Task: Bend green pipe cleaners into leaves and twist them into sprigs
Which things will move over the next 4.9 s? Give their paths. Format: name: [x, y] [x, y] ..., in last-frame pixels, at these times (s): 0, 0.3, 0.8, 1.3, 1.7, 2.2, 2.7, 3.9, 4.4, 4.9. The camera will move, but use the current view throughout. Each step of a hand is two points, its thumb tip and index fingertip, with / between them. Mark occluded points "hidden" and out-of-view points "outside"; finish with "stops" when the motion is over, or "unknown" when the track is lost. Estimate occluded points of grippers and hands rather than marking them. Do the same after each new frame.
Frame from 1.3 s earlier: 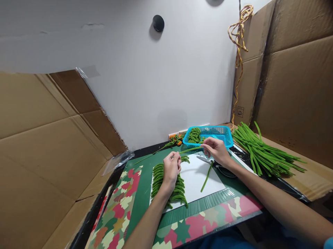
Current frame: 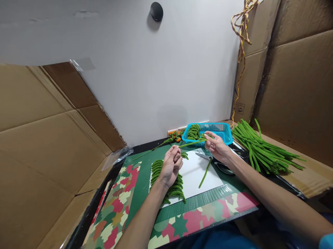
green pipe cleaner: [192, 143] [193, 143] [193, 145] [196, 148] [197, 151] [202, 155] [196, 153] hidden [198, 159] [195, 157]
left hand: [180, 146]/[178, 153] [182, 146]/[180, 153] [186, 148]/[184, 156] [194, 154]/[191, 162] [197, 156]/[197, 164] [205, 163]/[206, 172] [193, 151]/[191, 153] [202, 161]/[203, 155] [201, 159]/[198, 163] [194, 154]/[192, 153]
right hand: [204, 135]/[206, 134] [205, 135]/[208, 134] [202, 139]/[201, 138] [195, 145]/[193, 145] [201, 148]/[192, 144] [206, 149]/[194, 144] [205, 151]/[193, 146] [196, 158]/[185, 150] [197, 151]/[190, 148] [197, 152]/[189, 148]

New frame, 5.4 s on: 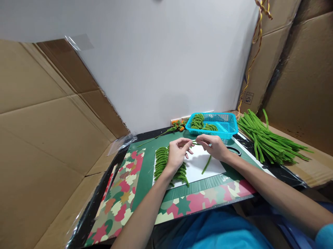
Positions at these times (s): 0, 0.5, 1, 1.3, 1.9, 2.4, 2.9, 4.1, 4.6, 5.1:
black and white scissors: [232, 150] [232, 150] [232, 150] [232, 150] [232, 150] [232, 150] [232, 150] [232, 150] [217, 151] [225, 152]
left hand: [196, 141]/[194, 143] [190, 137]/[189, 138] [189, 137]/[188, 140] [189, 137]/[188, 140] [188, 137]/[187, 140] [188, 137]/[187, 140] [189, 137]/[186, 141] [200, 141]/[199, 146] [199, 142]/[199, 144] [195, 140]/[195, 142]
right hand: [198, 141]/[196, 144] [200, 141]/[196, 140] [200, 142]/[196, 143] [201, 142]/[197, 144] [200, 143]/[196, 145] [201, 142]/[197, 145] [200, 143]/[196, 146] [205, 134]/[202, 127] [226, 150]/[221, 145] [237, 153]/[231, 143]

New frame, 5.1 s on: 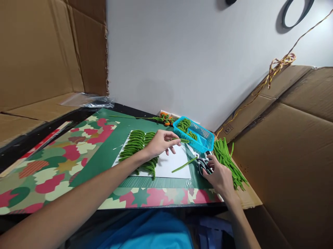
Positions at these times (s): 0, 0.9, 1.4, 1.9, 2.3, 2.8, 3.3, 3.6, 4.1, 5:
black and white scissors: [201, 163] [210, 174] [208, 190] [207, 192] [204, 188] [203, 185] [203, 185] [202, 185] stops
green pipe cleaner: [184, 140] [187, 147] [185, 156] [187, 159] [188, 161] [188, 160] [188, 162] [188, 162] [188, 162] [188, 165]
left hand: [183, 140]/[181, 142] [186, 144]/[182, 147] [184, 151]/[182, 154] [187, 155]/[184, 157] [188, 156]/[185, 159] [188, 155]/[185, 159] [189, 158]/[186, 161] [189, 158]/[186, 160] [190, 159]/[187, 161] [189, 161]/[187, 164]
right hand: [205, 168]/[205, 157] [205, 180]/[208, 167] [225, 217]/[201, 191] [214, 214]/[200, 183] [207, 206]/[197, 183] [204, 203]/[195, 182] [205, 205]/[195, 182] [205, 204]/[194, 182] [205, 204]/[193, 182] [205, 208]/[192, 181]

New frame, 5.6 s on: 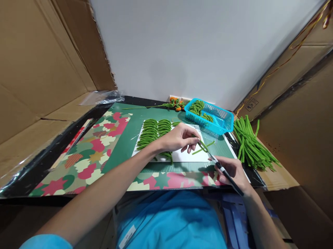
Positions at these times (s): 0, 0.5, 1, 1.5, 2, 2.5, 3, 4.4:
right hand: [219, 178]/[209, 160] [218, 178]/[207, 159] [218, 178]/[207, 159] [226, 181]/[207, 161] [225, 180]/[207, 160] [220, 181]/[208, 159] [220, 181]/[208, 159] [223, 183]/[207, 161]

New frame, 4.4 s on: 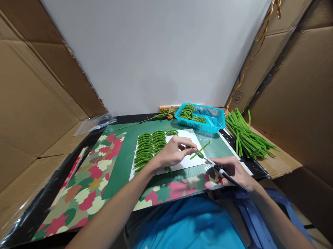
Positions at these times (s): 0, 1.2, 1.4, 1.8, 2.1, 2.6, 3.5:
black and white scissors: [217, 168] [226, 147] [225, 147] [217, 147] [217, 146] [218, 147] hidden
green pipe cleaner: [199, 154] [192, 136] [191, 134] [175, 128] [169, 124] hidden hidden
left hand: [200, 150]/[198, 155] [191, 137]/[192, 141] [190, 135]/[190, 140] [178, 129]/[177, 138] [174, 127]/[174, 134] [169, 128]/[175, 127] [172, 128]/[171, 117]
right hand: [222, 184]/[206, 163] [226, 153]/[217, 145] [220, 156]/[216, 145] [221, 153]/[218, 145] [223, 153]/[221, 145] [224, 153]/[220, 145] [176, 128]/[174, 126]

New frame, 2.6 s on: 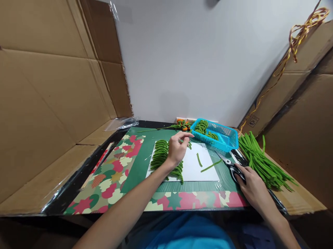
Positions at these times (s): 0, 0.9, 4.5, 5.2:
left hand: [189, 137]/[195, 137] [192, 137]/[191, 128] unknown
right hand: [237, 172]/[233, 163] [196, 138]/[194, 136] [170, 199]/[182, 216] unknown

